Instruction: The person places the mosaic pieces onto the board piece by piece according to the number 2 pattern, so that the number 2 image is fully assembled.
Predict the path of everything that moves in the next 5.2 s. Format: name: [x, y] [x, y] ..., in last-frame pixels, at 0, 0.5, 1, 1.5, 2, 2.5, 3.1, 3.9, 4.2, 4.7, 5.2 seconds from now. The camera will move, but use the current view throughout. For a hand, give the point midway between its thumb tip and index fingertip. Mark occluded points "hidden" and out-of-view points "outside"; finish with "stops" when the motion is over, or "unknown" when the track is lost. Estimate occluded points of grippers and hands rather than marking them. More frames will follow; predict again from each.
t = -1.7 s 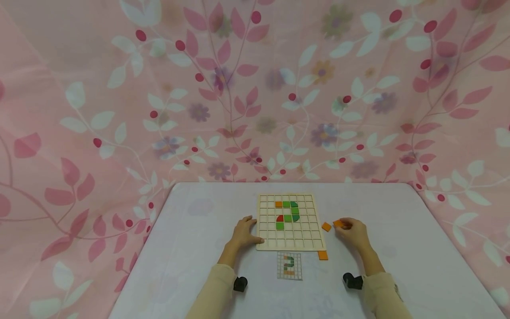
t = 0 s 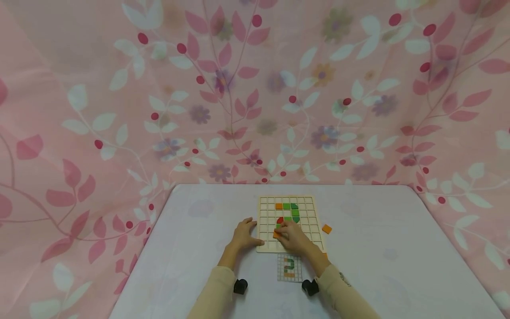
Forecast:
orange square mosaic tile: [327, 229] [327, 229] [327, 229] [327, 229] [327, 228] [327, 227] [325, 223] [320, 226] [300, 228] [287, 233] [288, 235]
right hand: [274, 235] [274, 237] [273, 239] [277, 238] [321, 223] [330, 228] [326, 226] [318, 228] [298, 230] [285, 235] [284, 235]

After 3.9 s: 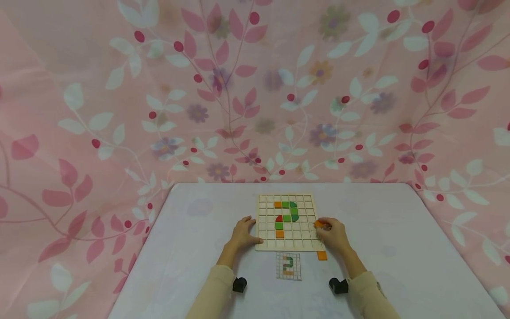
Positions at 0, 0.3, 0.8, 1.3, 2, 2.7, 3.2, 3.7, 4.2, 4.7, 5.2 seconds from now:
orange square mosaic tile: [319, 224] [299, 227] [286, 232] stops
right hand: [317, 226] [296, 228] [284, 234] [282, 234] [279, 236] [281, 235] [288, 239] [326, 245] [322, 256] [324, 255] [328, 259]

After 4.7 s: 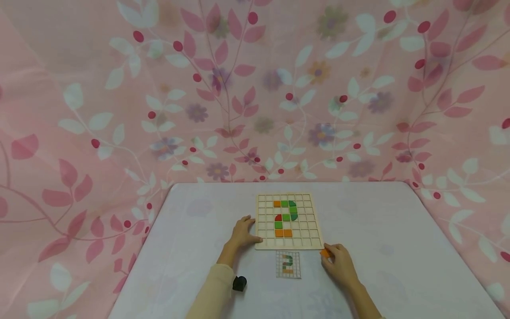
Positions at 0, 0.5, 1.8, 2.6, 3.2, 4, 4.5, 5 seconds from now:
orange square mosaic tile: [325, 253] [327, 254] [307, 300] stops
right hand: [323, 253] [327, 257] [311, 273] [297, 272] [297, 273] [329, 281] [335, 286] [317, 275]

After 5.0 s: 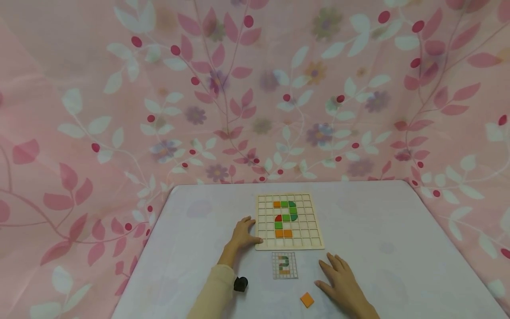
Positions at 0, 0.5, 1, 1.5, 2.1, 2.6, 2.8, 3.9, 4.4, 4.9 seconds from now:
orange square mosaic tile: [307, 300] [307, 300] [307, 300] [307, 300] [307, 300] [307, 300] [307, 300] [310, 293] [314, 286] [334, 265]
right hand: [317, 274] [327, 248] [327, 238] [338, 253] [338, 294] [320, 290] [311, 289] [306, 297] [313, 289] [334, 269]

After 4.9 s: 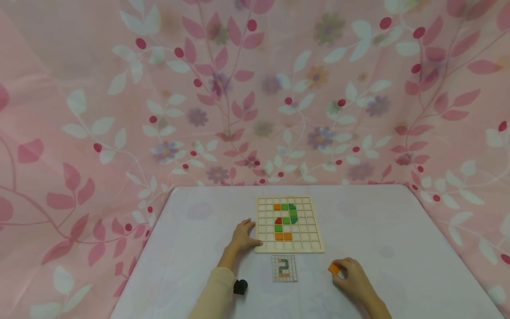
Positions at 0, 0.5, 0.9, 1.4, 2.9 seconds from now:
orange square mosaic tile: [334, 269] [332, 248] [309, 236] [297, 233] [295, 235]
right hand: [334, 273] [330, 252] [308, 240] [295, 236] [290, 238]

